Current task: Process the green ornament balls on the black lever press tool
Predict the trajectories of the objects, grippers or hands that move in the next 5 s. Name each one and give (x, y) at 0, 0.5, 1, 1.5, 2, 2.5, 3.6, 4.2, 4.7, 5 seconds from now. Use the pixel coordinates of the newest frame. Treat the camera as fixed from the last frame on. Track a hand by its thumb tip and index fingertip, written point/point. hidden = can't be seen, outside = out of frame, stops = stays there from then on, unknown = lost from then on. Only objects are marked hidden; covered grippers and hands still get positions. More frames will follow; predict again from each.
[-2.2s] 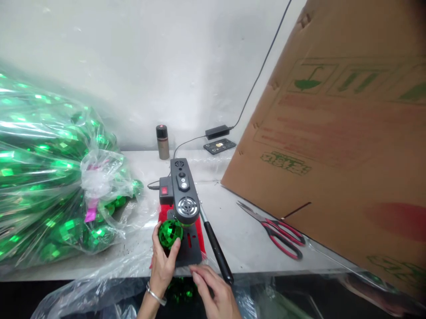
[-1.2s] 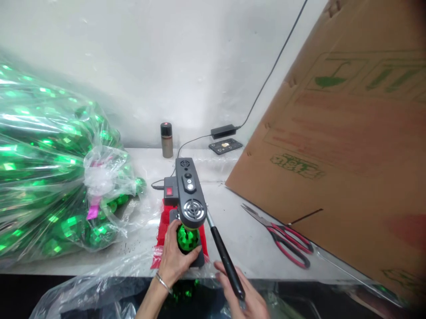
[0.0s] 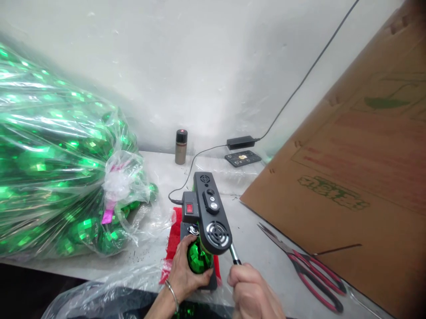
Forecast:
green faceted ornament ball: (200, 256) (199, 255) (200, 257) (200, 257) (200, 256) (200, 255) (199, 253) (187, 271) hidden hidden
black-handled press lever: (251, 296) (248, 293) (247, 294) (247, 293) hidden hidden (234, 294) (255, 298) (248, 295) (245, 293)
left hand: (206, 270)/(195, 238) (206, 269)/(195, 237) (205, 270)/(195, 238) (205, 269)/(196, 238) (206, 270)/(196, 239) (206, 270)/(195, 238) (205, 265)/(193, 236) (198, 287)/(184, 254) (151, 212)/(152, 203) (163, 188)/(158, 181)

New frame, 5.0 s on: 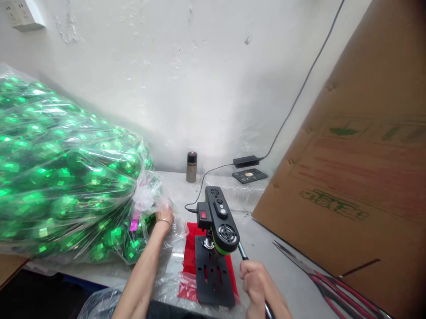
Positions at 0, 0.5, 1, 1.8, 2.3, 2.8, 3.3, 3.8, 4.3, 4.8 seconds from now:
green faceted ornament ball: hidden (171, 238) (197, 260) (214, 269) (215, 270) stops
black-handled press lever: (257, 287) (258, 288) (260, 287) (264, 288) (263, 292) (264, 294) stops
left hand: (179, 204)/(174, 198) (166, 232)/(170, 230) (201, 261)/(189, 245) (222, 281)/(208, 250) stops
right hand: (248, 273)/(244, 291) (251, 273)/(245, 290) (252, 271)/(244, 289) (253, 269)/(246, 285) (254, 276)/(247, 300) (255, 277)/(245, 296) (255, 278)/(245, 298) (255, 277)/(244, 296) (256, 277)/(246, 299) (255, 276)/(247, 303)

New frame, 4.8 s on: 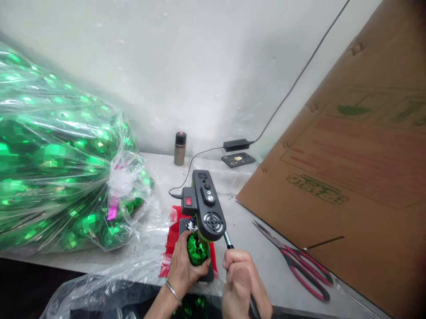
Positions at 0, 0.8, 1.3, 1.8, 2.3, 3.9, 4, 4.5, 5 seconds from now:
green faceted ornament ball: hidden hidden hidden hidden hidden hidden (157, 208) (168, 249) (187, 247)
black-handled press lever: (243, 282) (242, 281) (242, 281) (242, 282) (233, 281) (241, 278) (241, 279) (240, 276) (245, 276)
left hand: (202, 257)/(190, 232) (202, 257)/(190, 232) (203, 259)/(190, 232) (202, 258)/(191, 232) (203, 257)/(191, 232) (160, 202)/(154, 192) (161, 213)/(156, 197) (173, 252)/(157, 233) (193, 259)/(181, 231)
right hand: (237, 263)/(226, 287) (237, 264)/(225, 286) (236, 264)/(225, 283) (238, 264)/(226, 286) (230, 271)/(217, 287) (234, 258)/(226, 281) (232, 259)/(225, 280) (233, 261)/(223, 276) (236, 255)/(226, 274)

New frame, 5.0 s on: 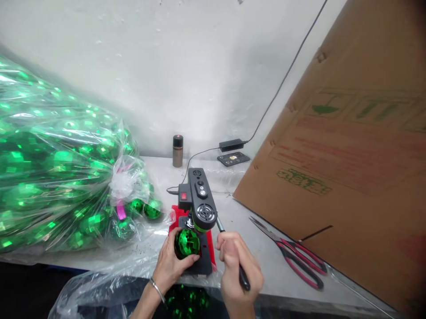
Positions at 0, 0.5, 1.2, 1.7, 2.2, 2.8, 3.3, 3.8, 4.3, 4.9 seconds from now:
green faceted ornament ball: (187, 244) (196, 243) (198, 246) (198, 246) (199, 246) (198, 245) (199, 245) (198, 245) hidden hidden
left hand: (192, 255)/(181, 229) (202, 251)/(193, 228) (204, 258)/(194, 230) stops
right hand: (226, 241)/(218, 258) (226, 233)/(219, 253) (226, 249)/(217, 270) (228, 248)/(218, 269) (227, 249)/(216, 270) (227, 250)/(218, 270) (226, 255)/(217, 274) (230, 241)/(222, 265) (225, 245)/(219, 266) (225, 247)/(218, 266)

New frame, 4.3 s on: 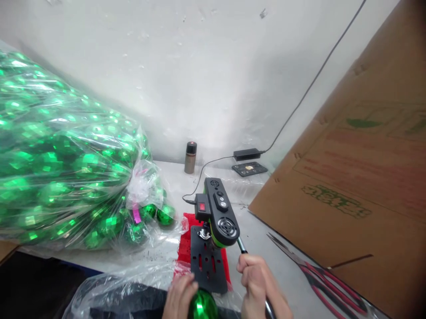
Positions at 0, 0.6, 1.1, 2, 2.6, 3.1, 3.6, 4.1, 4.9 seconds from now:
green faceted ornament ball: (166, 214) (170, 213) (185, 249) (204, 257) (199, 253) (205, 257) (209, 257) stops
black-handled press lever: (257, 284) (257, 284) (263, 272) (264, 276) (264, 277) (264, 277) (261, 282) (260, 289) (259, 290)
right hand: (249, 265)/(242, 288) (249, 267)/(241, 288) (254, 249)/(247, 278) (253, 255)/(245, 279) (253, 255)/(248, 280) (253, 256)/(249, 281) (251, 265)/(243, 284) (253, 272)/(241, 292) (253, 272)/(242, 292)

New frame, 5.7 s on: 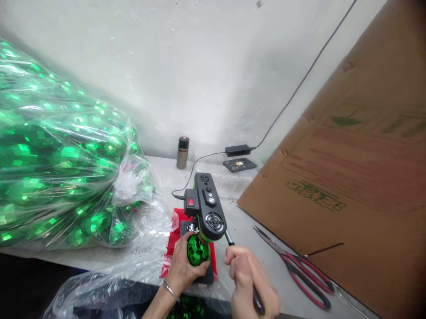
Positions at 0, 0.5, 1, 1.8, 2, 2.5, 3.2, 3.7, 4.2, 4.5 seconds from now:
green faceted ornament ball: hidden hidden hidden (174, 256) (178, 252) (189, 247) (197, 250) stops
black-handled press lever: (245, 275) (242, 274) (239, 273) (244, 267) (245, 267) (247, 265) (246, 271) (242, 278) stops

